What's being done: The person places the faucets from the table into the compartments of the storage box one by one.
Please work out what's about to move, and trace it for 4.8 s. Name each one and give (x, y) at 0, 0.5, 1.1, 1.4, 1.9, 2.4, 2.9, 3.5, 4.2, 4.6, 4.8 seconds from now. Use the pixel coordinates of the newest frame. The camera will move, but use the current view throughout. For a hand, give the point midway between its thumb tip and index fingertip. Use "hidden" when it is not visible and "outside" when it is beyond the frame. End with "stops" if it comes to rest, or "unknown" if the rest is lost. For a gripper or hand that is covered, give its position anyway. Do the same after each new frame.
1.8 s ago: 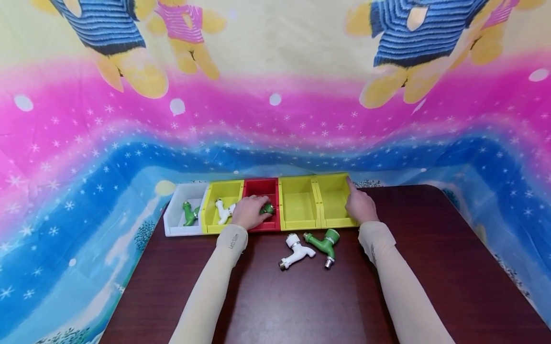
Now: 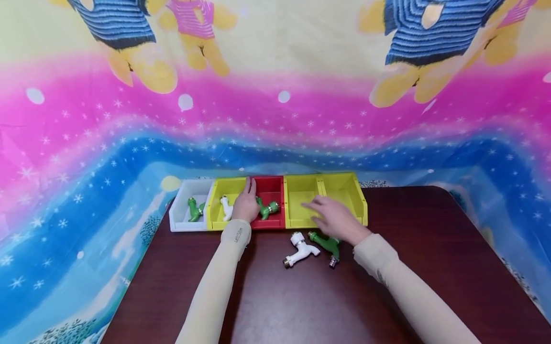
white plastic faucet: (302, 251) (301, 252) (298, 258) (297, 259) (297, 257) (293, 242) (298, 211) (300, 199) stops
right hand: (310, 211) (302, 254) (300, 259) (299, 262) (301, 261) (295, 243) (298, 215) (302, 200) (295, 197) stops

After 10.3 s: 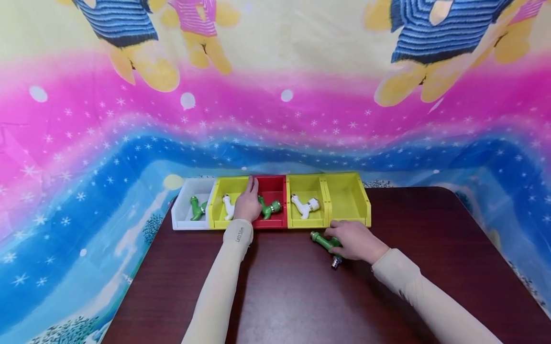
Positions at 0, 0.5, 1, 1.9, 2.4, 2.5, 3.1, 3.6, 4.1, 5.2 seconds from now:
green plastic faucet: (330, 245) (329, 244) (328, 238) (343, 195) (343, 193) (343, 193) (342, 195) (341, 195) (340, 198) (339, 202)
right hand: (332, 247) (331, 249) (330, 242) (345, 197) (346, 195) (346, 196) (345, 196) (344, 197) (342, 198) (343, 206)

